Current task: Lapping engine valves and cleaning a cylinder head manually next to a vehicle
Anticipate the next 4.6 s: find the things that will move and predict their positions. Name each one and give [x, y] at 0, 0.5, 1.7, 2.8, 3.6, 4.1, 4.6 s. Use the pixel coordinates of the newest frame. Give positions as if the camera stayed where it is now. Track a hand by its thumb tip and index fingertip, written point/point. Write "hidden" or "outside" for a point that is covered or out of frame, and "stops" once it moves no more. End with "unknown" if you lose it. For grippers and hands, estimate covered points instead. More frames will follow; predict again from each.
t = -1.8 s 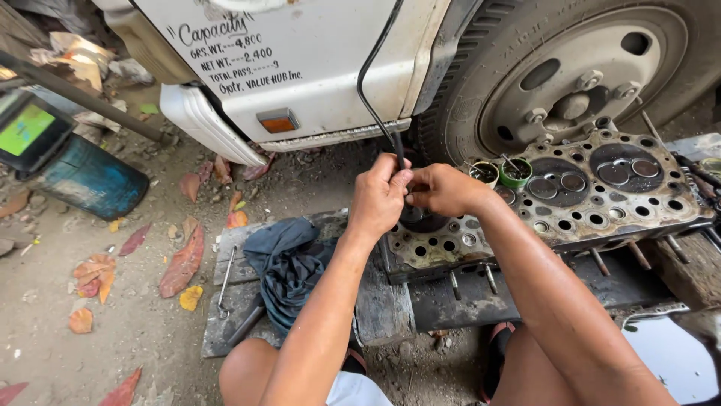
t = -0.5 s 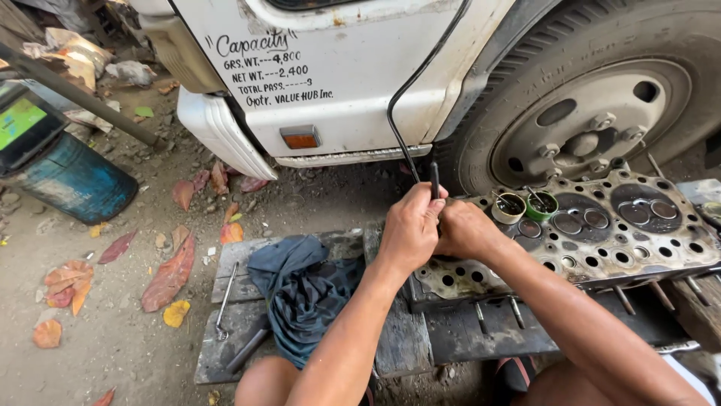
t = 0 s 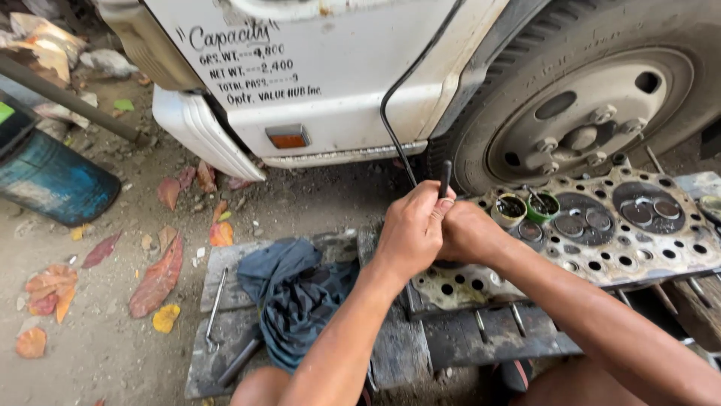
engine valve on black lapping stick: [444, 186] [461, 176] [465, 257] [339, 267] [346, 261] [405, 252] [376, 224]
green sponge: hidden hidden hidden [652, 381] [679, 389] hidden hidden
left hand: [450, 197]/[455, 197] [432, 203]/[458, 185] [481, 342]/[479, 328] [365, 328]/[357, 348] [369, 323]/[366, 348] [416, 329]/[415, 315] [373, 304]/[379, 289]
right hand: [406, 240]/[439, 220] [474, 176]/[496, 160] outside/[686, 387] [650, 377]/[655, 400] [710, 380]/[688, 399] outside unknown

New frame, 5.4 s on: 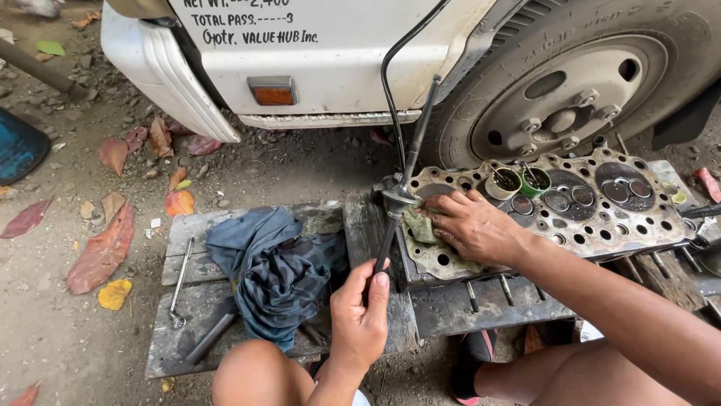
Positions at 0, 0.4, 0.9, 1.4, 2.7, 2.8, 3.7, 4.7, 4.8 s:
engine valve on black lapping stick: [398, 198] [399, 205] [391, 202] [397, 205] [442, 221] [438, 221] [440, 230] stops
green sponge: [422, 223] [428, 217] [477, 205] [463, 229] [471, 207] [461, 209] [457, 224] [452, 243] [454, 243]
left hand: [384, 278]/[389, 264] [384, 284]/[388, 272] [375, 287]/[379, 273] [382, 288]/[385, 274] [414, 293]/[421, 280] [411, 293]/[414, 283] [399, 283]/[395, 286] [402, 276]/[396, 274] [401, 275]/[395, 273]
right hand: [440, 234]/[428, 215] [439, 226]/[446, 220] [488, 206]/[464, 206] [454, 251]/[473, 218] [492, 210]/[469, 214] [470, 230]/[456, 220] [464, 244]/[452, 239] [462, 254]/[453, 240] [464, 255]/[453, 241]

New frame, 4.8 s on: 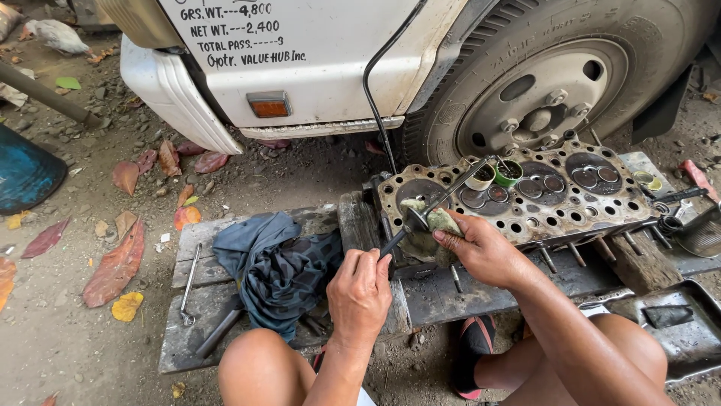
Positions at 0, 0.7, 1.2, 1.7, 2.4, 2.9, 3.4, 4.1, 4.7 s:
engine valve on black lapping stick: [415, 221] [419, 226] [431, 217] [434, 200] [394, 179] [408, 197] [412, 205] [417, 204] [402, 201]
green sponge: [430, 229] [431, 236] [444, 224] [452, 215] [611, 316] [673, 357] [643, 352] hidden hidden
left hand: [383, 258]/[377, 256] [389, 252]/[383, 248] [409, 240]/[397, 233] [409, 216]/[399, 211] [378, 205]/[371, 198] [398, 221]/[399, 221] [403, 232]/[406, 223] [406, 232]/[410, 226] [392, 226]/[400, 229]
right hand: [439, 238]/[429, 227] [439, 244]/[431, 238] [445, 232]/[440, 236] [455, 219]/[444, 220] unknown

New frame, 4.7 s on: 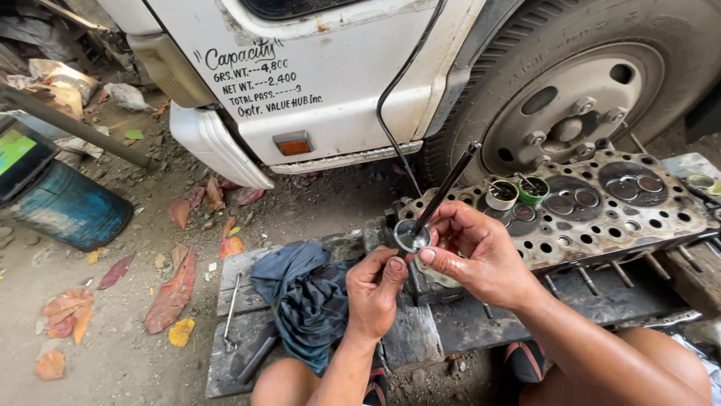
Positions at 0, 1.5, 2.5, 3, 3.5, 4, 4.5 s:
engine valve on black lapping stick: [411, 236] [401, 207] [381, 178] [407, 182] [400, 184] [431, 155] [419, 161]
left hand: [402, 262]/[412, 262] [368, 210]/[365, 210] [418, 203]/[404, 207] [428, 208]/[417, 202] [419, 215]/[412, 213] [429, 199]/[420, 195] [443, 191]/[425, 205]
right hand: [425, 260]/[428, 232] [496, 193]/[504, 178] [461, 211]/[464, 203] [462, 214]/[460, 206] [461, 215]/[457, 208] [457, 222]/[453, 210] [448, 219]/[454, 216]

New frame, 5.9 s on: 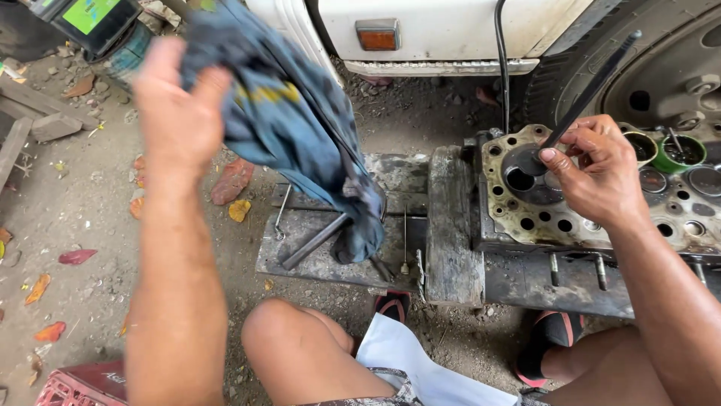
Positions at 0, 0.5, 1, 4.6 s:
blue-grey rag: [287, 113] [301, 115] [313, 116] hidden
right hand: [546, 155]/[555, 153] [548, 158]/[552, 152] [542, 161]/[552, 157] [679, 376]/[692, 362]

